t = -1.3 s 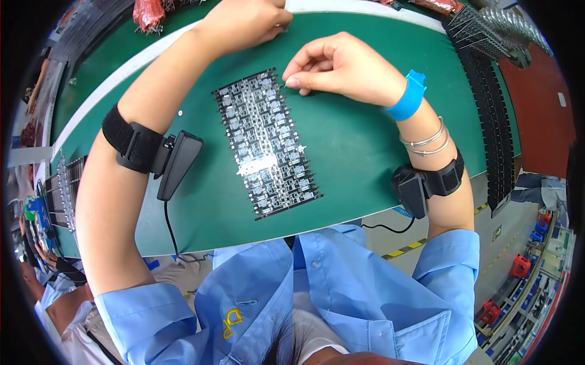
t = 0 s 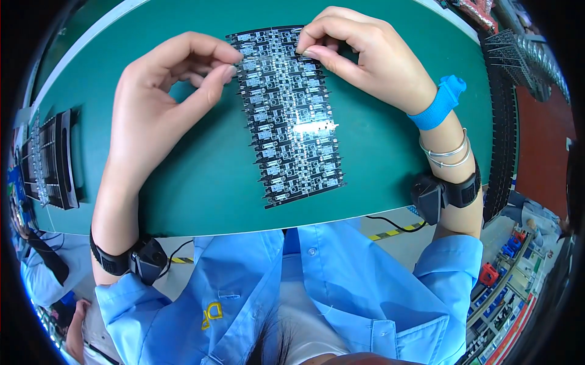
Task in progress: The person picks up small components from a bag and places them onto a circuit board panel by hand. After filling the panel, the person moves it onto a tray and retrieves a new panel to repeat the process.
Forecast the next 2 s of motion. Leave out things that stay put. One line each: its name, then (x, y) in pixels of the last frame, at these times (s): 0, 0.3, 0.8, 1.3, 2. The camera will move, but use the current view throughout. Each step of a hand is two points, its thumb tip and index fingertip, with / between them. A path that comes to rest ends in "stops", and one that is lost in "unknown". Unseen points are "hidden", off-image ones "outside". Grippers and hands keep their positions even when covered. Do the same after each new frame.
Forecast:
small electronic component: (238, 67) (246, 67) (248, 70) (252, 71) (261, 61)
left hand: (224, 72)/(228, 60) (232, 73)/(234, 62) (233, 76)/(238, 65) (240, 77)/(240, 69) (253, 67)/(249, 62)
right hand: (311, 51)/(307, 44) (313, 50)/(309, 44) (314, 51)/(310, 44) (312, 56)/(308, 50) outside

